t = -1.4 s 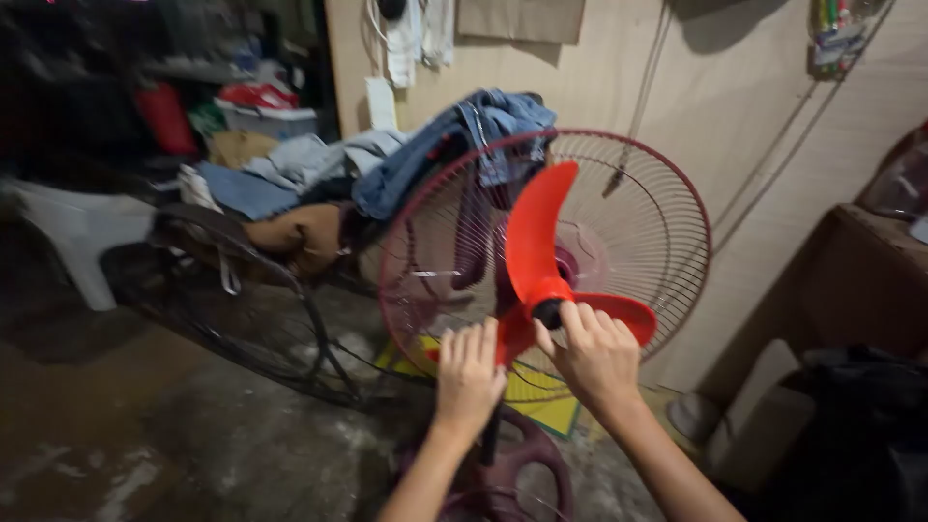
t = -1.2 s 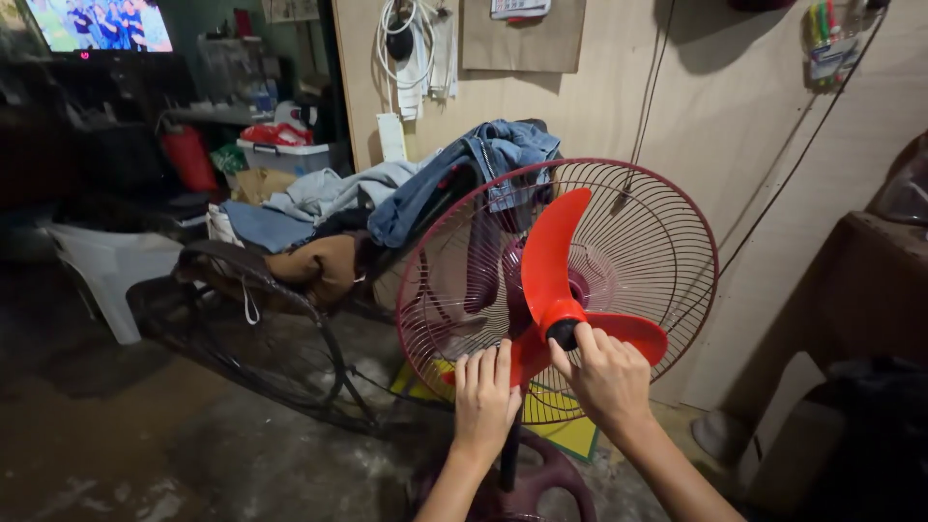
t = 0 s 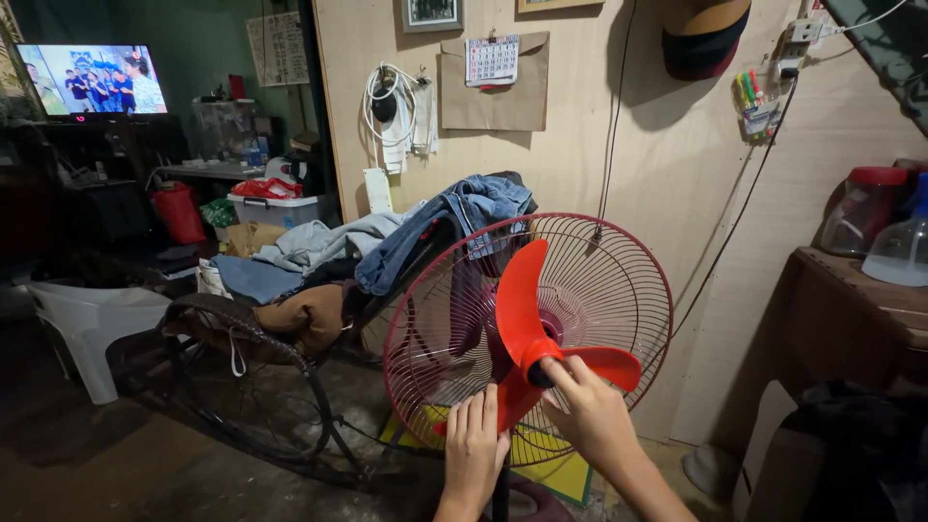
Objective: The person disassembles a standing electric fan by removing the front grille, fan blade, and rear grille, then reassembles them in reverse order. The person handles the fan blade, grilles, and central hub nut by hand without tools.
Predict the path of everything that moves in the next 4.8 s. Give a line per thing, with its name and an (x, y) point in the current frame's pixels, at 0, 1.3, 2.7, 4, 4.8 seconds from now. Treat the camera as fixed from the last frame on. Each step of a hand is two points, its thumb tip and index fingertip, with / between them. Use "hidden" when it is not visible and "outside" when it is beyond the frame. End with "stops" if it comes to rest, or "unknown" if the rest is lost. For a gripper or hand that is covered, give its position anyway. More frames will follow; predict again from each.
black blade cap: (542, 374) (546, 374) (548, 378) (553, 386) (575, 429)
left hand: (503, 433)/(492, 383) (504, 433)/(492, 385) (506, 431)/(493, 386) (508, 434)/(494, 387) (540, 375)/(525, 355)
right hand: (542, 399)/(549, 366) (542, 399)/(563, 369) (540, 401)/(566, 373) (544, 399)/(566, 386) (566, 395)/(562, 378)

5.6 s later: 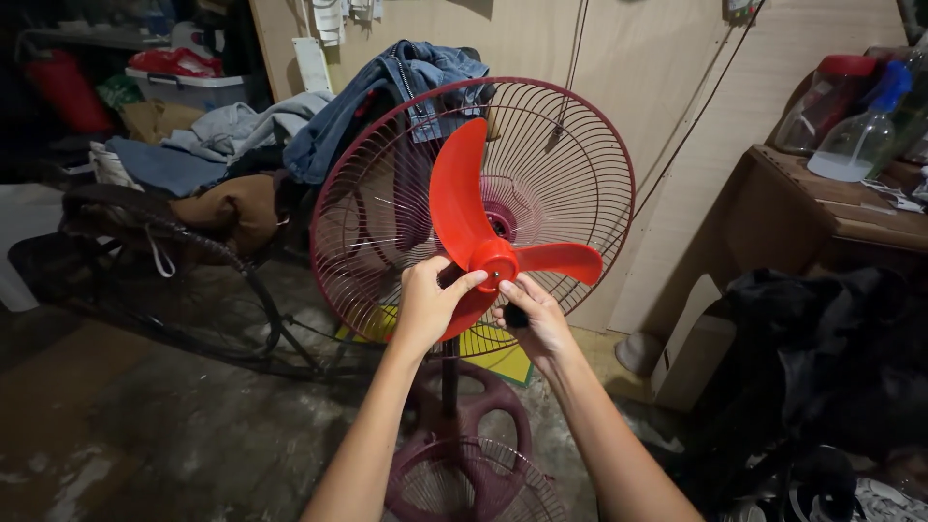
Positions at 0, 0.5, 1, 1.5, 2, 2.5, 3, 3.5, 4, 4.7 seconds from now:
red three-blade fan propeller: (494, 265) (497, 268) (515, 293) outside outside (399, 508) stops
black blade cap: (516, 315) (519, 314) (545, 337) outside hidden hidden hidden hidden hidden hidden
left hand: (482, 274)/(473, 268) (484, 275)/(471, 260) (488, 296)/(483, 277) (449, 370)/(450, 351) (399, 502)/(401, 464) (395, 447)/(404, 414) (362, 333)/(332, 326) (351, 308)/(348, 295) stops
right hand: (507, 284)/(500, 273) (509, 283)/(507, 275) (534, 302)/(527, 304) outside outside outside (474, 251)/(492, 252) (471, 247)/(487, 261) (455, 240)/(504, 247) (461, 266)/(488, 232)

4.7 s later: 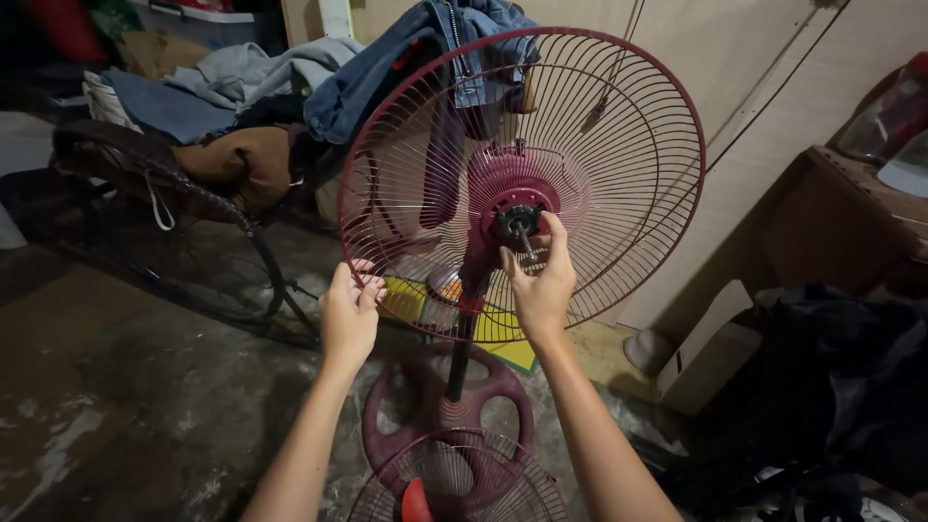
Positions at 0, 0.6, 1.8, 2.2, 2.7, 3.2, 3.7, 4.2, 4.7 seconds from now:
left hand: (374, 279)/(370, 267) (370, 278)/(369, 262) (415, 294)/(416, 279) (411, 291)/(412, 284) (411, 289)/(410, 281) (403, 268)/(404, 268) stops
right hand: (505, 250)/(541, 215) (513, 243)/(546, 212) (500, 215)/(549, 214) (500, 232)/(526, 192) (501, 232)/(537, 210) (503, 218)/(539, 214) (503, 229)/(543, 213) (494, 243)/(522, 195) (489, 230)/(536, 199)

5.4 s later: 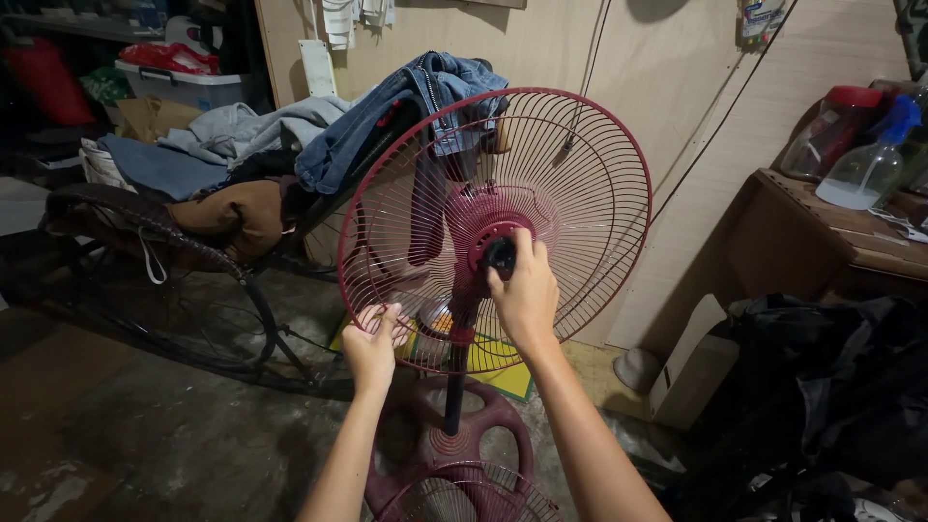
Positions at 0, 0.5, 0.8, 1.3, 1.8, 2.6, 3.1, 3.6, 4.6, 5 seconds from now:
black ring lock nut: (499, 255) (498, 257) (496, 255) (497, 252) (503, 255) (499, 253) (498, 257) (495, 255) (534, 290) (669, 291)
right hand: (485, 269)/(511, 235) (480, 270)/(506, 230) (479, 259)/(504, 228) (487, 271)/(507, 224) (482, 261)/(519, 241) (477, 262)/(517, 235) (494, 278)/(490, 234) (480, 271)/(502, 228) (535, 317)/(519, 279) (662, 248)/(662, 260)

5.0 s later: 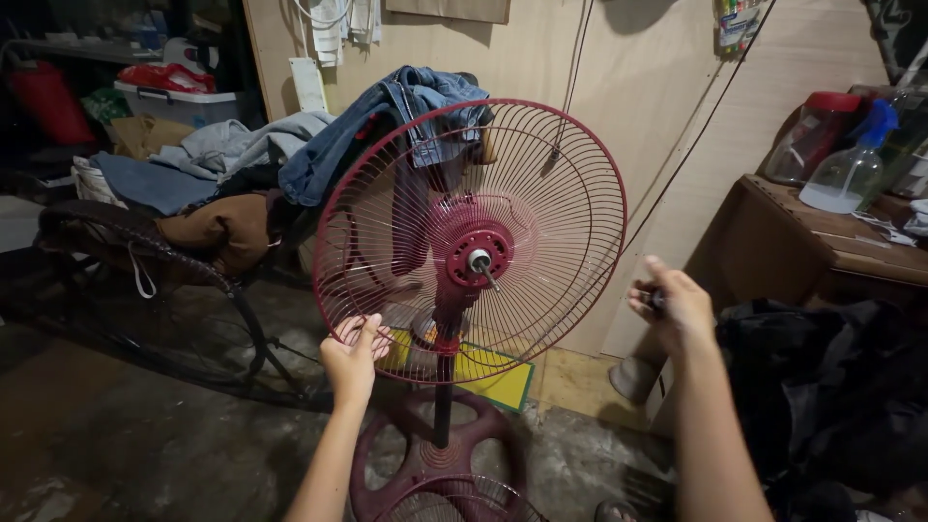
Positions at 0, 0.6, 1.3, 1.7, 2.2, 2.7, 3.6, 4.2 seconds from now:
maroon rear wire grille: (474, 252) (475, 262) (512, 317) (529, 498) outside outside stops
black ring lock nut: (657, 300) (632, 277) (739, 351) outside hidden hidden hidden hidden
left hand: (375, 317)/(374, 319) (348, 284)/(352, 279) (355, 314)/(362, 306) (372, 483)/(377, 479) outside outside outside outside
right hand: (648, 257)/(649, 269) (611, 260)/(612, 266) (699, 331)/(704, 350) (702, 521)/outside outside outside outside outside

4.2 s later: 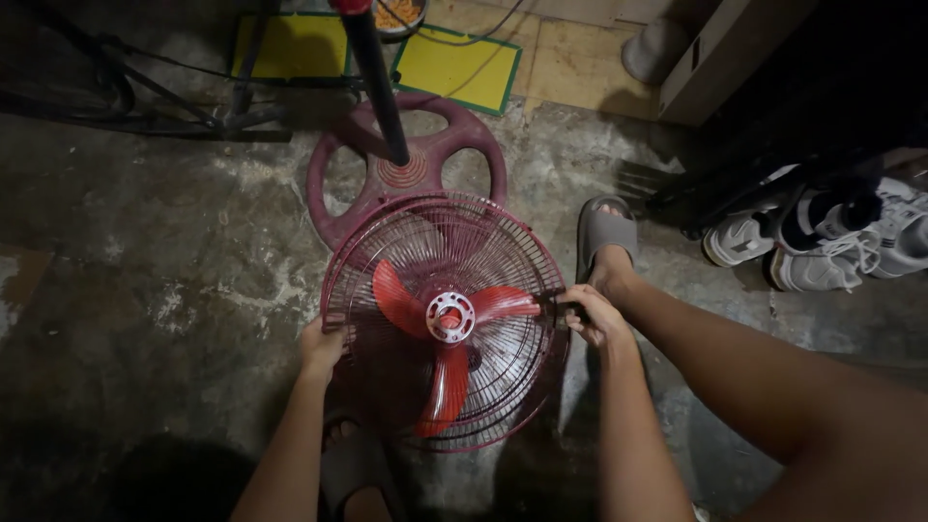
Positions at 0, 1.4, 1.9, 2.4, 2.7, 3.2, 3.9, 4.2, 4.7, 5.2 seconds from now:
maroon rear wire grille: (448, 318) outside outside outside outside outside outside outside outside outside
left hand: (346, 328)/(347, 317) outside outside outside outside outside outside outside outside outside
right hand: (557, 293)/(563, 291) outside outside outside outside outside outside outside outside outside

